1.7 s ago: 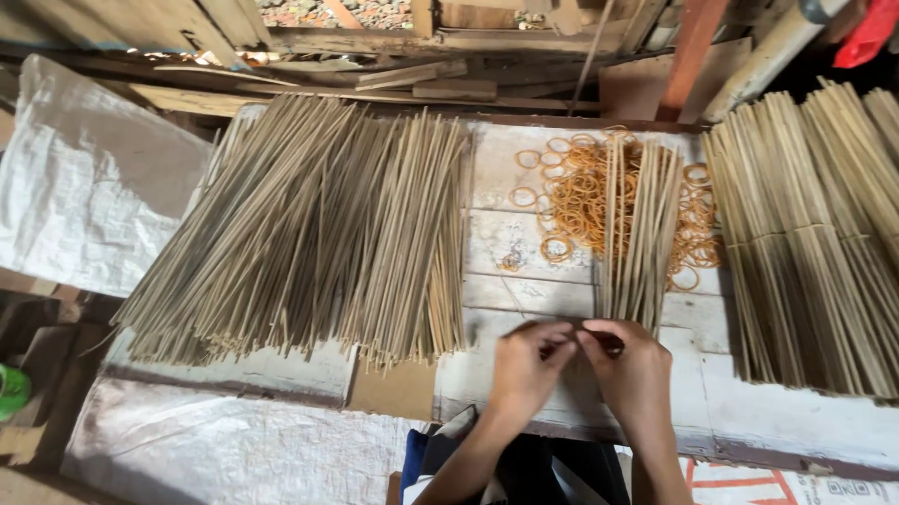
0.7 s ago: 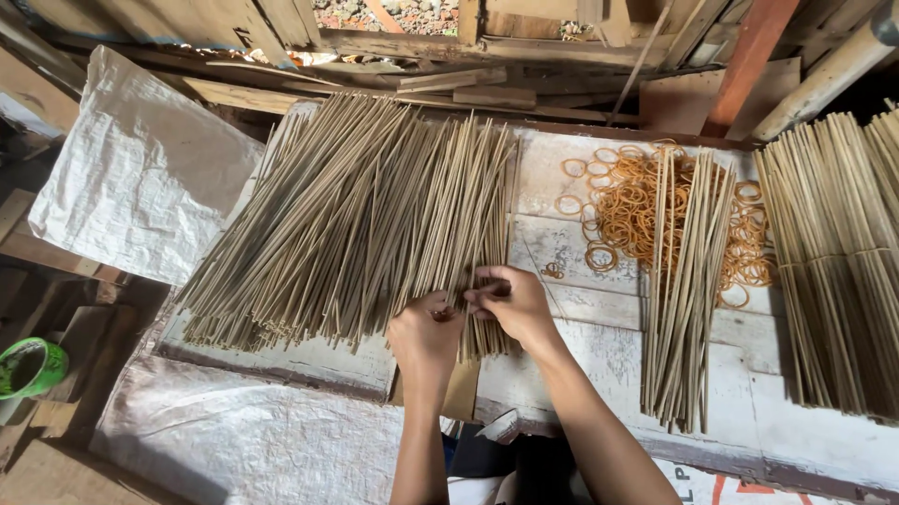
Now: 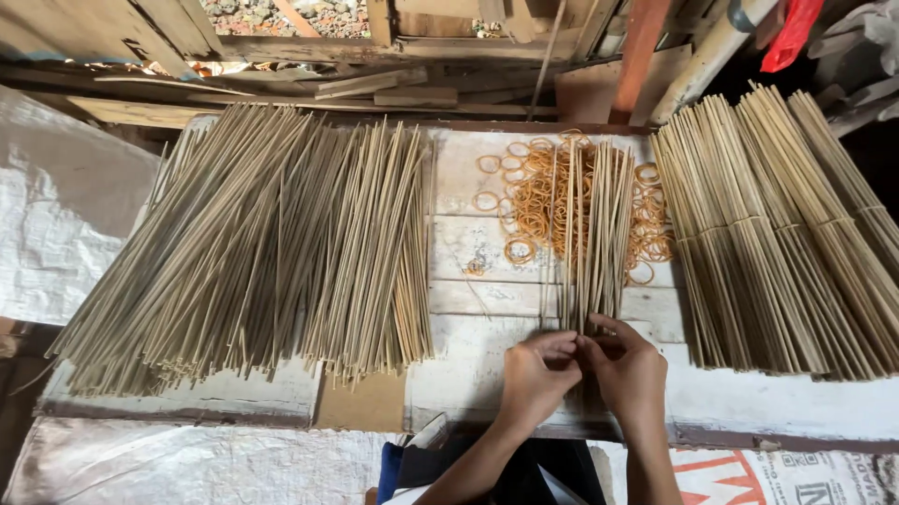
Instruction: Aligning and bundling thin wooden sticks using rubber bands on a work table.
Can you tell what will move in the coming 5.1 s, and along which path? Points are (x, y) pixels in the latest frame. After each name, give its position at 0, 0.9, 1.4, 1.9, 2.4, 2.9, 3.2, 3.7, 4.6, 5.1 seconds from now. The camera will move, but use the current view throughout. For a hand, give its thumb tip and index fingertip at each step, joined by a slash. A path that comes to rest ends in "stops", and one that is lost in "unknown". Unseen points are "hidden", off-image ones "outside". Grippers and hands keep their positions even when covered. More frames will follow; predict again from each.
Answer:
small bunch of wooden sticks: hidden hidden (392, 238) (557, 252) hidden hidden hidden hidden hidden hidden
small bunch of wooden sticks: hidden hidden hidden hidden hidden hidden hidden (385, 236) (470, 242) hidden
left hand: (579, 363)/(577, 336) (368, 325)/(367, 318) (388, 330)/(383, 310) (558, 347)/(559, 324) (523, 334)/(523, 319) (369, 321)/(359, 316) (362, 325)/(360, 315) (381, 320)/(379, 309) (466, 334)/(468, 312) (548, 343)/(556, 323)
right hand: (583, 340)/(592, 319) (380, 311)/(388, 304) (422, 311)/(419, 285) (563, 339)/(564, 319) (543, 329)/(546, 317) (369, 306)/(374, 298) (385, 306)/(391, 286) (402, 309)/(399, 286) (466, 311)/(470, 277) (569, 318)/(575, 302)

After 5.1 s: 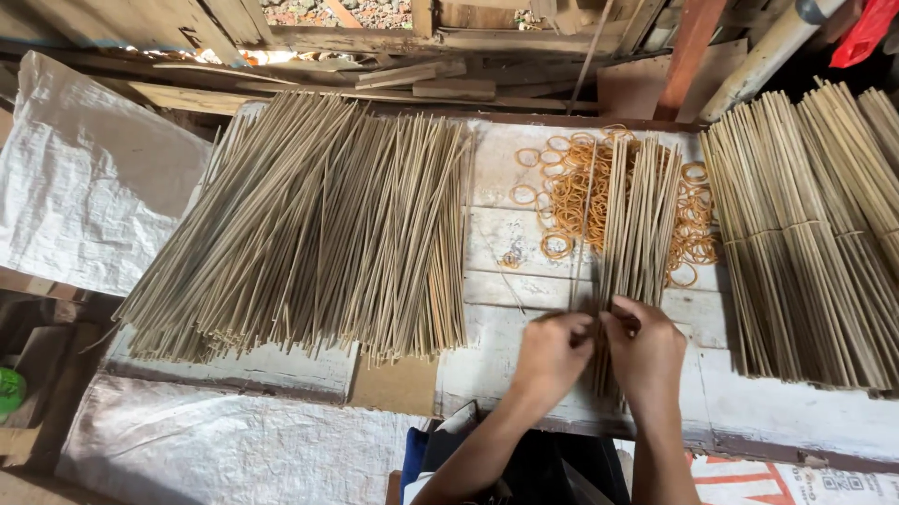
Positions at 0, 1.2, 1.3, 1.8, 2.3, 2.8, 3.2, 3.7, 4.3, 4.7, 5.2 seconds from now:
small bunch of wooden sticks: hidden (407, 225) (445, 223) (611, 268) hidden hidden hidden hidden hidden hidden hidden
small bunch of wooden sticks: hidden hidden hidden hidden hidden (409, 229) (450, 214) (612, 251) hidden hidden hidden
thin wooden stick: hidden hidden hidden hidden hidden hidden hidden (465, 249) (465, 249) (447, 224) (607, 259)
left hand: (585, 339)/(595, 319) (402, 300)/(407, 286) (439, 299)/(447, 289) (591, 351)/(600, 327) (396, 297)/(390, 292) (387, 304)/(388, 297) (439, 316)/(441, 292) (590, 345)/(593, 324) (405, 289)/(391, 279) (423, 305)/(423, 291) (602, 329)/(602, 317)
right hand: (608, 315)/(615, 299) (417, 280)/(417, 264) (446, 286)/(448, 267) (607, 337)/(615, 315) (426, 293)/(420, 284) (403, 290)/(403, 274) (460, 296)/(461, 265) (601, 324)/(606, 300) (435, 300)/(428, 293) (434, 294)/(431, 279) (609, 325)/(614, 301)

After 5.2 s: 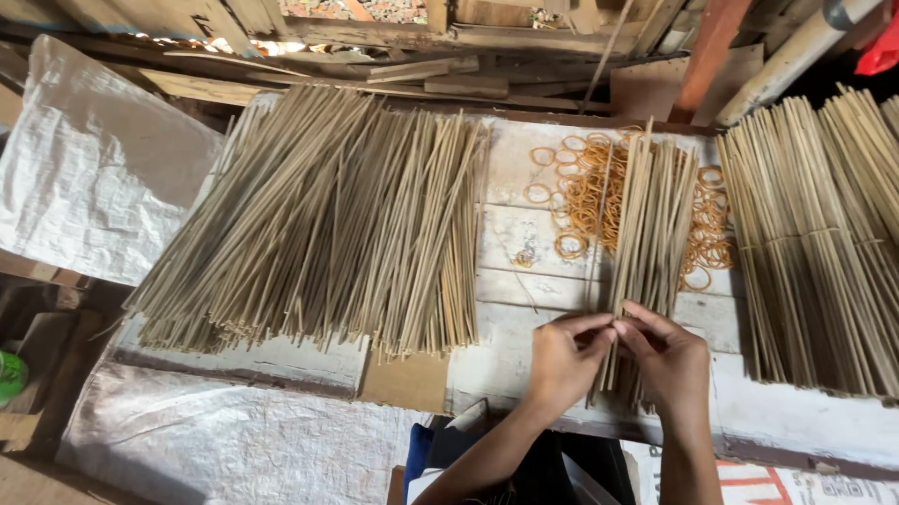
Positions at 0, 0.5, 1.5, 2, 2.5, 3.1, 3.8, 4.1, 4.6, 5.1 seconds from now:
small bunch of wooden sticks: hidden hidden (421, 201) (634, 273) hidden hidden hidden hidden hidden hidden
small bunch of wooden sticks: hidden hidden hidden hidden hidden (470, 206) (597, 271) hidden hidden hidden
small bunch of wooden sticks: hidden hidden hidden hidden hidden hidden hidden hidden (434, 223) (459, 216)
left hand: (614, 330)/(615, 318) (476, 291)/(479, 284) (430, 307)/(435, 291) (613, 354)/(620, 351) (412, 292)/(404, 282) (473, 300)/(478, 292) (583, 334)/(579, 321) (420, 287)/(417, 279) (429, 288)/(429, 285) (464, 299)/(466, 284)
right hand: (621, 326)/(626, 303) (543, 314)/(550, 302) (437, 282)/(431, 269) (622, 342)/(630, 330) (464, 288)/(461, 280) (476, 287)/(474, 268) (598, 332)/(605, 315) (469, 290)/(463, 280) (441, 281)/(434, 269) (464, 279)/(464, 264)

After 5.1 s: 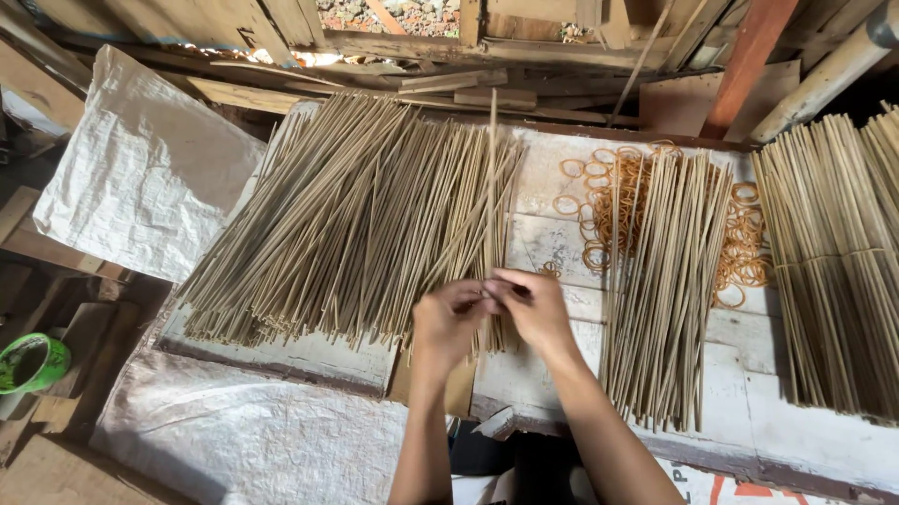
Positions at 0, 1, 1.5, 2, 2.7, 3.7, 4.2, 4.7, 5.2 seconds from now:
small bunch of wooden sticks: hidden hidden (470, 231) (661, 280) hidden hidden hidden hidden hidden
left hand: (493, 306)/(495, 291) (435, 292)/(430, 278) (443, 289)/(440, 287) (637, 363)/(641, 335) (456, 304)/(448, 292) (591, 331)/(594, 317) (565, 320)/(568, 307) (409, 286)/(407, 283) (417, 278)/(421, 276)
right hand: (493, 287)/(493, 272) (483, 299)/(479, 289) (465, 294)/(463, 280) (644, 344)/(649, 319) (507, 306)/(504, 298) (593, 318)/(599, 301) (622, 323)/(626, 315) (423, 270)/(424, 271) (438, 270)/(438, 254)

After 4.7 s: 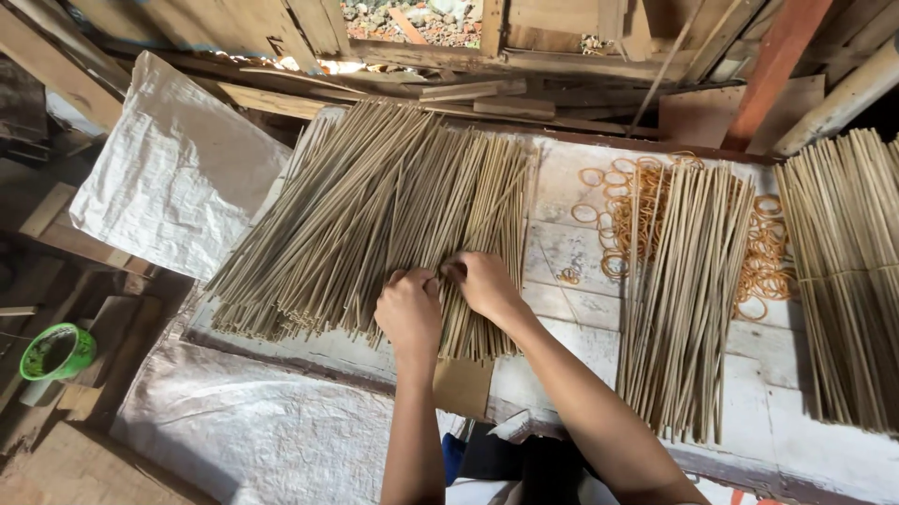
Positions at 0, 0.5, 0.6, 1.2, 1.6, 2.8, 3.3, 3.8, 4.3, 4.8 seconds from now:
small bunch of wooden sticks: hidden (478, 219) (496, 212) (677, 296) hidden hidden hidden hidden hidden hidden
small bunch of wooden sticks: hidden hidden hidden hidden hidden (473, 234) (642, 273) hidden hidden hidden
left hand: (430, 286)/(428, 283) (440, 278)/(444, 275) (472, 276)/(476, 270) (656, 368)/(669, 351) (443, 290)/(441, 280) (410, 291)/(418, 306) (628, 349)/(636, 338) (527, 306)/(529, 304) (431, 297)/(428, 293) (433, 295)/(429, 297)
right hand: (445, 270)/(446, 271) (461, 270)/(461, 254) (485, 269)/(498, 240) (667, 344)/(678, 333) (516, 298)/(510, 291) (456, 284)/(468, 259) (625, 337)/(632, 311) (583, 317)/(585, 309) (450, 287)/(445, 277) (450, 292)/(448, 282)

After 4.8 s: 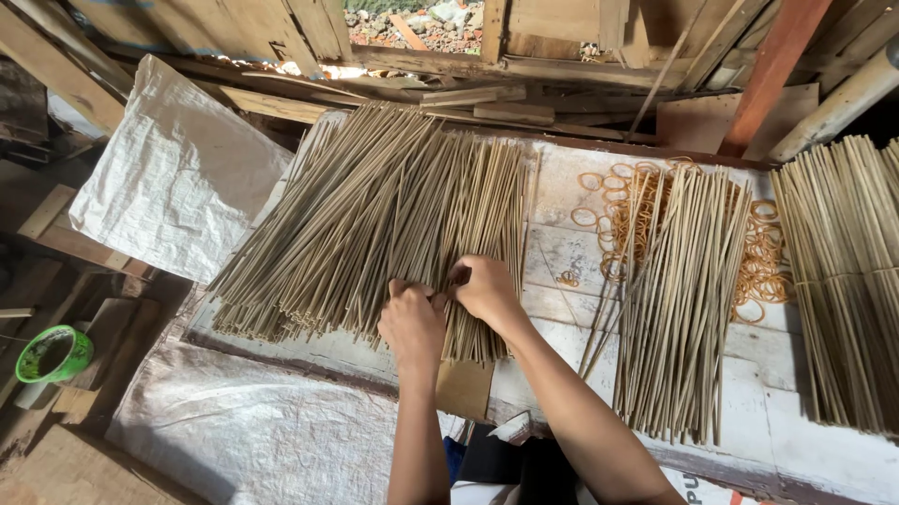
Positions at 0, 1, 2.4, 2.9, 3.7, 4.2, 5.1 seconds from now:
thin wooden stick: hidden (691, 297) (676, 315) (676, 315) hidden hidden hidden
thin wooden stick: hidden hidden hidden (420, 263) (420, 263) (411, 250) (655, 293)
left hand: (436, 299)/(432, 301) (647, 365)/(648, 359) (412, 292)/(412, 292) (495, 301)/(495, 292) (475, 287)/(457, 280) (416, 288)/(417, 287) (641, 370)/(637, 325)
right hand: (453, 296)/(451, 286) (658, 352)/(676, 335) (438, 287)/(436, 291) (508, 307)/(522, 280) (588, 323)/(589, 314) (433, 275)/(424, 269) (650, 344)/(663, 323)

